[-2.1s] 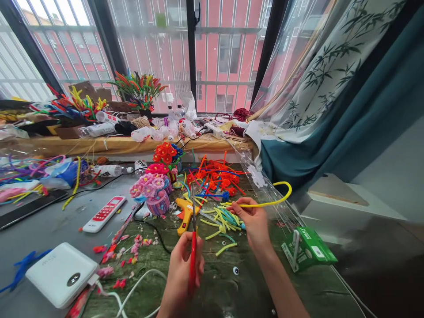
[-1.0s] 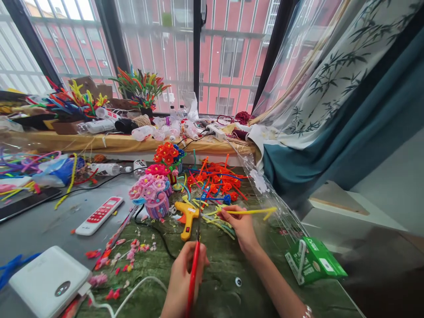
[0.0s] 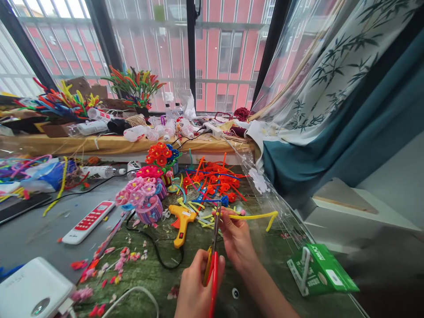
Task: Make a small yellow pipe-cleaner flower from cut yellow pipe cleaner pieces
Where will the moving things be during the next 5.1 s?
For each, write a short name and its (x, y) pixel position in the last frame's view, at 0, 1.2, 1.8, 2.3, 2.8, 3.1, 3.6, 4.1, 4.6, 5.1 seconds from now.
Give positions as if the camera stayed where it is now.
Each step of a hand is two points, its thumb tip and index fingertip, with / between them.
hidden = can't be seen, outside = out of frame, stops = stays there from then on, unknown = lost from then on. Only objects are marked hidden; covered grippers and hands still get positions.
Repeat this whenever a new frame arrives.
red and yellow scissors: (213, 254) (214, 255) (215, 257) (216, 267) (205, 258) (203, 259) (217, 263) stops
long yellow pipe cleaner: (257, 216) (260, 219) (259, 218) (267, 221) (271, 219) (270, 219) (267, 223) (270, 225) (271, 225) (273, 227)
left hand: (226, 257)/(216, 273) (229, 259)/(214, 279) (218, 262)/(211, 286) (223, 262)/(216, 293) (213, 255)/(213, 279) (213, 256)/(214, 270) (221, 267)/(221, 285) (224, 268)/(222, 289) (224, 268)/(221, 291) (224, 270)/(222, 294)
right hand: (224, 214)/(224, 215) (224, 216)/(225, 219) (222, 216)/(223, 220) (215, 222)/(221, 226) (225, 214)/(225, 215) (226, 215)/(227, 216) (227, 218)/(227, 218) (227, 218)/(227, 221) stops

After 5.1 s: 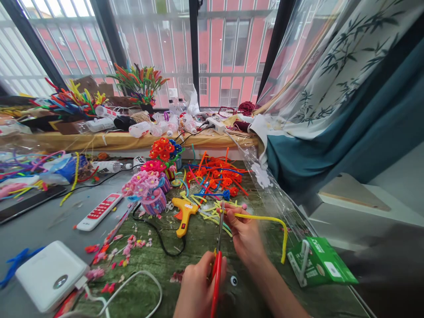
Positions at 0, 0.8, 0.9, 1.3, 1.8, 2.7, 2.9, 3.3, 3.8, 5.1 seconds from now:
red and yellow scissors: (219, 253) (219, 254) (219, 253) (219, 253) (219, 253) (212, 254) (211, 254) (202, 250) (206, 251) (216, 254)
long yellow pipe cleaner: (271, 219) (271, 219) (271, 219) (273, 219) (272, 219) (278, 223) (280, 224) (266, 213) (265, 215) (262, 214)
left hand: (223, 258)/(221, 280) (225, 271)/(218, 273) (226, 267)/(221, 273) (225, 262)/(220, 275) (223, 261)/(220, 277) unknown
right hand: (227, 211)/(228, 215) (229, 212)/(231, 216) (229, 212)/(230, 217) (228, 212)/(232, 219) (228, 212)/(230, 217) (218, 213)/(223, 218) (217, 214)/(223, 219) (225, 207)/(224, 211) (227, 208)/(228, 211) (229, 209)/(228, 211)

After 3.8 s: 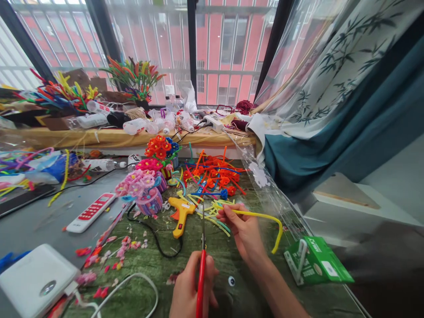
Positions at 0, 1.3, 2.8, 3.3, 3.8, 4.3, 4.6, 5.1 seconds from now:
red and yellow scissors: (203, 253) (214, 255) (212, 252) (206, 249) (206, 253) (212, 254) stops
left hand: (211, 253)/(213, 268) (223, 259)/(218, 281) (224, 250)/(217, 280) (211, 250)/(215, 273) (213, 256)/(214, 267) (219, 262)/(217, 281) (219, 260)/(217, 286) (217, 259)/(217, 284)

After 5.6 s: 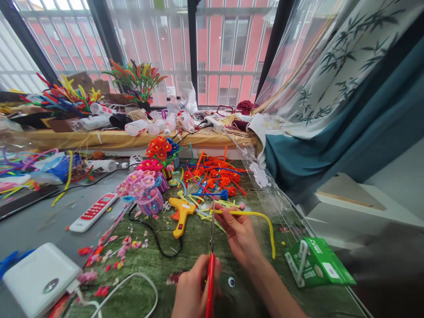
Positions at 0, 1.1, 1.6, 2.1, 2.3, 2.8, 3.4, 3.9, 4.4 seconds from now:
red and yellow scissors: (212, 255) (213, 256) (213, 257) (211, 257) (211, 256) (211, 252) (202, 252) (213, 256) (212, 256)
left hand: (217, 259)/(218, 283) (214, 262)/(221, 273) (216, 260)/(221, 277) (216, 258)/(215, 288) (218, 256)/(216, 285) (219, 251)/(216, 286) (210, 258)/(212, 269) (219, 262)/(222, 285) (218, 262)/(220, 284)

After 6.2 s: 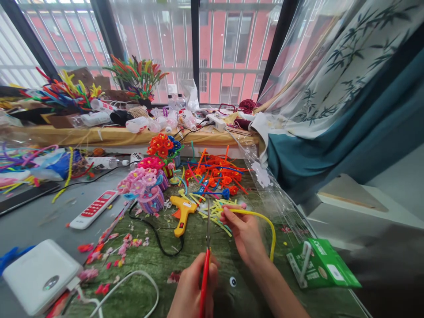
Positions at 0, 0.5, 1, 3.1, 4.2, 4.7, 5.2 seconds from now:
red and yellow scissors: (207, 253) (213, 255) (215, 255) (212, 251) (218, 254) (215, 251) (210, 249)
left hand: (214, 259)/(219, 273) (219, 261)/(219, 277) (221, 262)/(221, 281) (220, 258)/(222, 271) (231, 261)/(221, 289) (224, 255)/(226, 284) (223, 260)/(221, 259)

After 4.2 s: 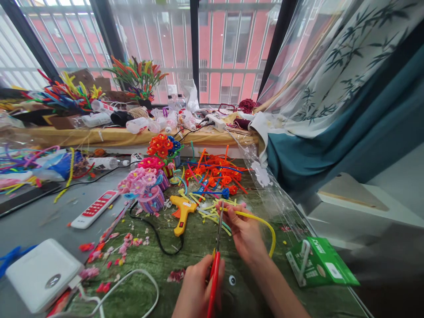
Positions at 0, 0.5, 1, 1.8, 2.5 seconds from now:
red and yellow scissors: (217, 253) (214, 250) (209, 248) (216, 253) (217, 253)
left hand: (229, 260)/(220, 287) (222, 253)/(224, 282) (221, 259)/(220, 258) (221, 261)/(218, 277) (223, 261)/(218, 283)

